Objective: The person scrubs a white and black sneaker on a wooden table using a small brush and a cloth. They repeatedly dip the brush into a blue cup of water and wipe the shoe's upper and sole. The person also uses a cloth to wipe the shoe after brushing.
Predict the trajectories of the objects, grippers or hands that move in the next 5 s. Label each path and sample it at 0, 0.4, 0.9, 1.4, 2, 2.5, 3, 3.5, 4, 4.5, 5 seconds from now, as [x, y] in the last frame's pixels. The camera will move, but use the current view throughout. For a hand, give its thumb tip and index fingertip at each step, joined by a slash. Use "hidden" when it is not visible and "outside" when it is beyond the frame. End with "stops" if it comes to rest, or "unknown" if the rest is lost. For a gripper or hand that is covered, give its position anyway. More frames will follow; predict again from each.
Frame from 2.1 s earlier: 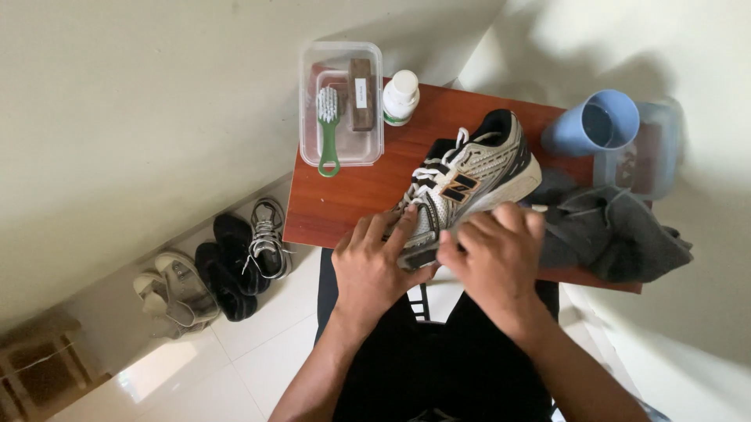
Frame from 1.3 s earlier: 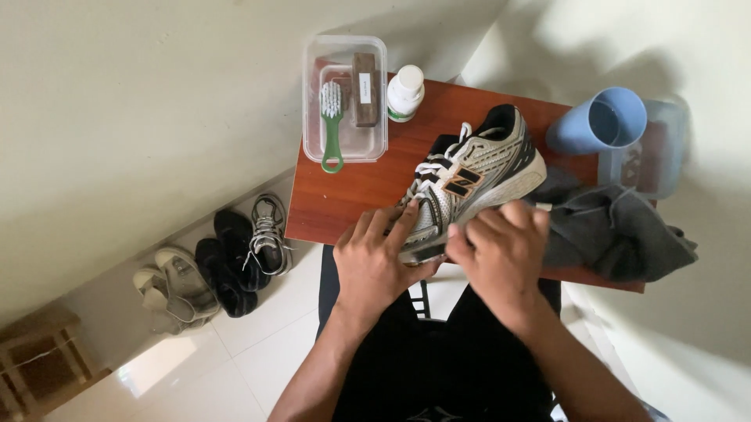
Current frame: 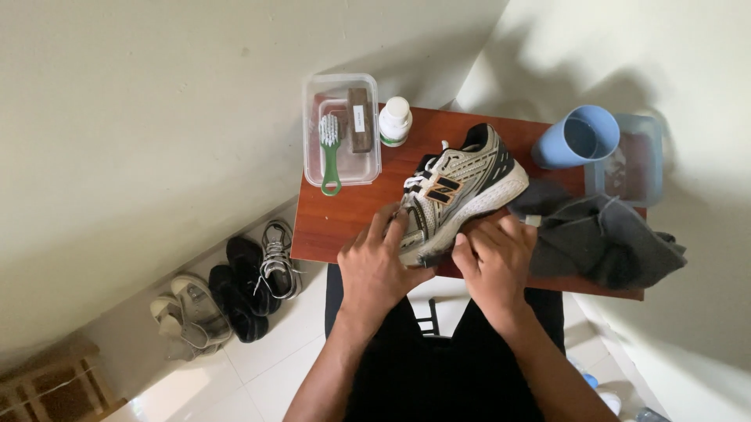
small dark toothbrush: [467, 244] [476, 233] [470, 237] [484, 215] [473, 236] [475, 229] [465, 241] [460, 241] [459, 239] [472, 232] [488, 214]
right hand: [458, 233]/[473, 260] [482, 222]/[491, 245] [463, 226]/[477, 251] [489, 210]/[498, 235] [475, 223]/[485, 248] [478, 216]/[490, 245] [458, 228]/[471, 255] [445, 228]/[463, 250] [453, 227]/[469, 251] [474, 213]/[486, 238] [497, 197]/[508, 221]

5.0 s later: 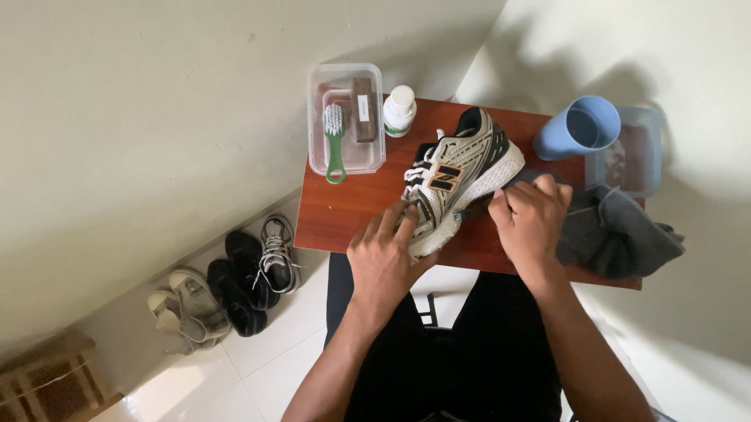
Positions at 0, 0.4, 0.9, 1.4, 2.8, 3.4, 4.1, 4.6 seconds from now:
small dark toothbrush: [490, 207] [486, 211] [485, 210] [465, 238] [474, 231] [481, 219] [451, 246] [446, 249]
left hand: [437, 246]/[414, 210] [438, 245]/[411, 211] [440, 247]/[413, 214] [431, 256]/[414, 214] [427, 247]/[408, 212] [429, 245]/[407, 207] [424, 262]/[416, 215] [423, 264]/[411, 220]
right hand: [500, 191]/[511, 215] [493, 194]/[505, 219] [490, 195]/[501, 217] [452, 217]/[471, 237] [474, 216]/[484, 244] [489, 202]/[501, 228] [433, 229]/[448, 247] [431, 233]/[445, 252]

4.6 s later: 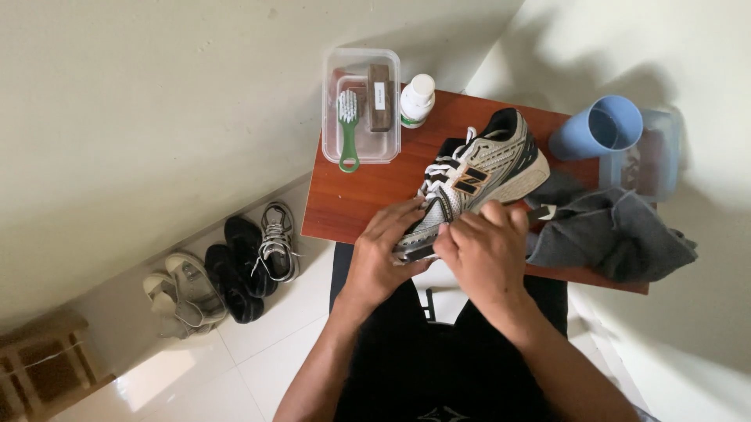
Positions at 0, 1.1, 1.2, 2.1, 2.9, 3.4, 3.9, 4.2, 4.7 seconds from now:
small dark toothbrush: [460, 240] [489, 224] [484, 234] [500, 234] [495, 239] [507, 212] [499, 220] [505, 211] [506, 217]
left hand: [437, 254]/[427, 209] [437, 247]/[421, 202] [440, 248]/[421, 205] [437, 254]/[437, 237] [435, 254]/[435, 236] [435, 258]/[434, 237] [434, 254]/[432, 233] stops
right hand: [446, 223]/[459, 243] [497, 207]/[504, 230] [482, 218]/[494, 248] [507, 212]/[518, 245] [503, 218]/[512, 248] [516, 192]/[528, 222] [510, 200]/[521, 231] [519, 191]/[527, 224] [517, 195]/[528, 227]

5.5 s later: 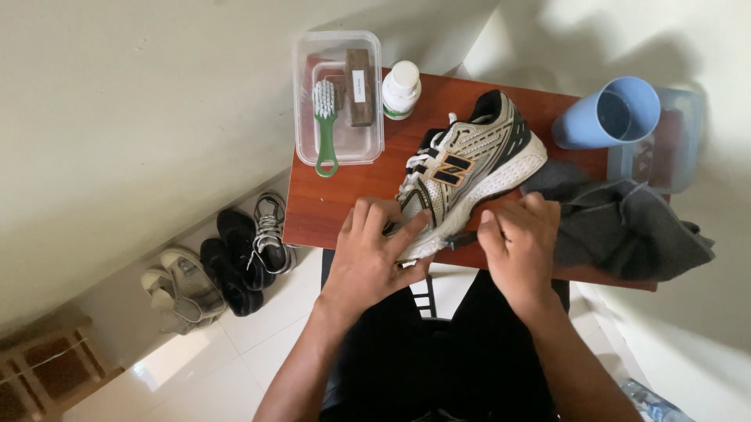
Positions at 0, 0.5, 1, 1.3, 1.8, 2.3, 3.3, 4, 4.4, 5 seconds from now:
small dark toothbrush: [481, 236] [481, 220] [507, 190] [500, 197] [499, 192] [488, 205] [503, 192] [503, 183] [501, 184] [505, 221]
left hand: [429, 252]/[426, 217] [431, 251]/[430, 213] [432, 251]/[428, 215] [430, 254]/[425, 216] [428, 248]/[420, 211] [427, 249]/[421, 211] [428, 249]/[421, 213] [430, 244]/[419, 206] [429, 242]/[418, 206] [424, 242]/[420, 197]
right hand: [485, 210]/[499, 243] [490, 196]/[502, 224] [522, 173]/[528, 204] [512, 184]/[518, 218] [513, 181]/[518, 215] [498, 187]/[506, 219] [515, 179]/[520, 212] [520, 169]/[522, 200] [516, 172]/[517, 205] [522, 207]/[514, 243]

